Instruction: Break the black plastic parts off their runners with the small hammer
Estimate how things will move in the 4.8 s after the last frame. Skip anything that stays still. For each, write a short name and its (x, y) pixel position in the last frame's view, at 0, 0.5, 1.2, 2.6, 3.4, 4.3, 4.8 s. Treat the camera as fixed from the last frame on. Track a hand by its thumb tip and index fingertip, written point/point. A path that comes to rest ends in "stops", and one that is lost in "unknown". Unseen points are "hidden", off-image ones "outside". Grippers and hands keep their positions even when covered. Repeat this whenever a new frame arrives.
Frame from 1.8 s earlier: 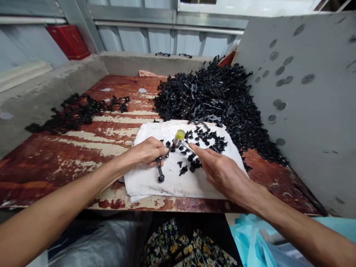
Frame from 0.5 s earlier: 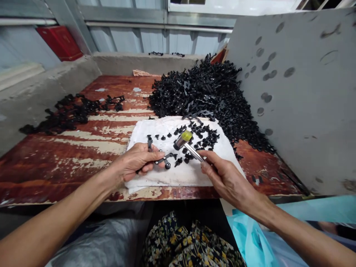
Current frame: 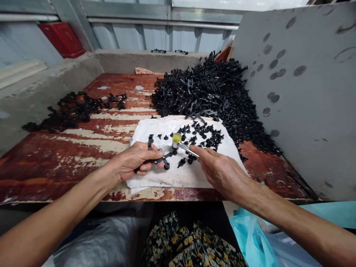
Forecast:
small hammer with yellow and black head: (191, 152) (211, 162) (211, 164) (203, 143) (192, 152) hidden hidden
left hand: (170, 155)/(157, 154) (174, 150)/(165, 152) (172, 149)/(166, 152) (169, 152)/(166, 153) (170, 150)/(164, 152) (102, 93)/(106, 96) (169, 88)/(166, 90)
right hand: (205, 163)/(189, 149) (219, 172)/(208, 158) (220, 174)/(209, 161) (214, 163)/(199, 142) (211, 164)/(193, 148) unknown

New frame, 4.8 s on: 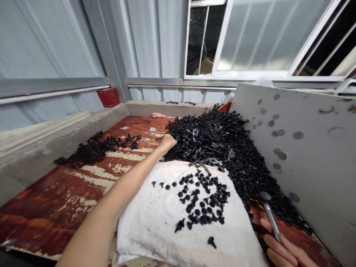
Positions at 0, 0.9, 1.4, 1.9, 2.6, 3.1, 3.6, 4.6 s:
small hammer with yellow and black head: hidden (277, 230) (278, 233) (281, 236) (229, 228) (193, 225) (215, 246) (203, 247)
black plastic runner piece: hidden hidden hidden hidden (192, 244) outside (157, 256) (158, 222)
left hand: (177, 136)/(175, 136) (176, 165)/(176, 161) (183, 183)/(188, 170) (193, 171)/(196, 172) (201, 218)/(203, 228) outside (167, 255)/(163, 253) (166, 222)/(163, 221)

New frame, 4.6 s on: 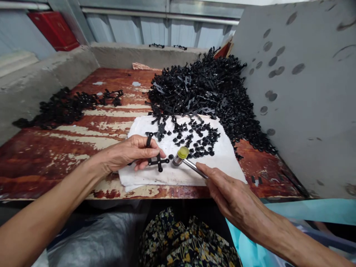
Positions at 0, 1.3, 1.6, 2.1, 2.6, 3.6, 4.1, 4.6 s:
small hammer with yellow and black head: (196, 170) (208, 178) (208, 177) (207, 177) (208, 178) (188, 158) (187, 155) (198, 154)
right hand: (210, 185)/(192, 164) (213, 185)/(203, 172) (212, 186)/(203, 171) (211, 186)/(202, 172) (212, 186)/(202, 171) (207, 177)/(190, 157) (209, 175)/(191, 151) (210, 174)/(194, 151)

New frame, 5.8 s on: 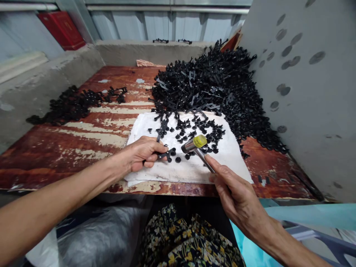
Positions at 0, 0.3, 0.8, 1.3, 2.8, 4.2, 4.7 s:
small hammer with yellow and black head: (207, 162) (206, 162) (206, 163) (198, 157) (204, 154) (213, 169) (214, 172)
black plastic runner piece: (162, 153) (162, 153) (162, 153) (163, 150) (159, 149) (169, 166) (170, 167)
left hand: (166, 150)/(163, 149) (167, 151)/(164, 150) (166, 151)/(164, 148) (168, 150)/(164, 145) (167, 148)/(162, 145) (181, 158)/(169, 166) (182, 158)/(170, 168)
right hand: (217, 179)/(205, 157) (216, 178)/(204, 156) (216, 179)/(203, 157) (211, 175)/(197, 153) (210, 167)/(197, 150) (207, 177)/(202, 177) (209, 180)/(203, 180)

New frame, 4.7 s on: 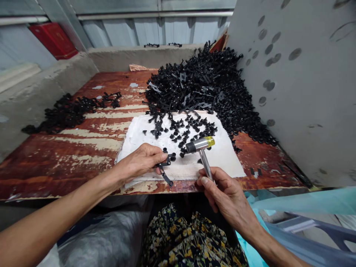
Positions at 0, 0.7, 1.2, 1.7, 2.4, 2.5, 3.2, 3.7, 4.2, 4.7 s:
small hammer with yellow and black head: (207, 168) (201, 166) (197, 156) (192, 158) (191, 159) (201, 155) (203, 168) (208, 169) stops
black plastic runner piece: (164, 165) (164, 166) (163, 167) (163, 168) (163, 168) (159, 159) (162, 157) (163, 166) (166, 166) (166, 166)
left hand: (175, 156)/(164, 166) (170, 158)/(161, 167) (169, 158)/(160, 168) (170, 158)/(159, 168) (169, 156)/(159, 167) (165, 151)/(158, 161) (160, 159)/(162, 159) (174, 158)/(167, 165) stops
right hand: (202, 176)/(197, 176) (206, 175)/(197, 160) (213, 176)/(195, 153) (213, 177)/(196, 153) (213, 176)/(194, 155) (216, 174)/(199, 152) (210, 180)/(200, 159) (214, 179)/(205, 159) stops

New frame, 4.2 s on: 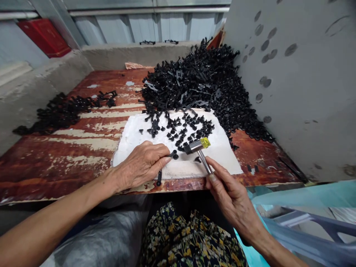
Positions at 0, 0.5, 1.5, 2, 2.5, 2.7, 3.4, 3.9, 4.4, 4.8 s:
small hammer with yellow and black head: (207, 167) (207, 167) (206, 166) (200, 154) (192, 153) (191, 156) (198, 149) (198, 156) (213, 162) (214, 162)
black plastic runner piece: (162, 165) (162, 165) (164, 165) (164, 167) (164, 167) (166, 166) (161, 162) (156, 152) (159, 153) (159, 153)
left hand: (170, 157)/(165, 165) (171, 158)/(166, 165) (172, 158)/(165, 166) (171, 158)/(162, 168) (171, 159)/(162, 168) (171, 159)/(162, 168) (167, 152)/(156, 163) (167, 151)/(156, 151) (170, 152)/(162, 153) (170, 151)/(164, 153)
right hand: (211, 176)/(203, 157) (211, 176)/(202, 156) (211, 176)/(202, 157) (211, 172)/(195, 149) (213, 173)/(193, 150) (213, 174)/(196, 150) (215, 167)/(197, 146) (211, 170)/(196, 153) (217, 173)/(209, 154) (219, 174)/(210, 155)

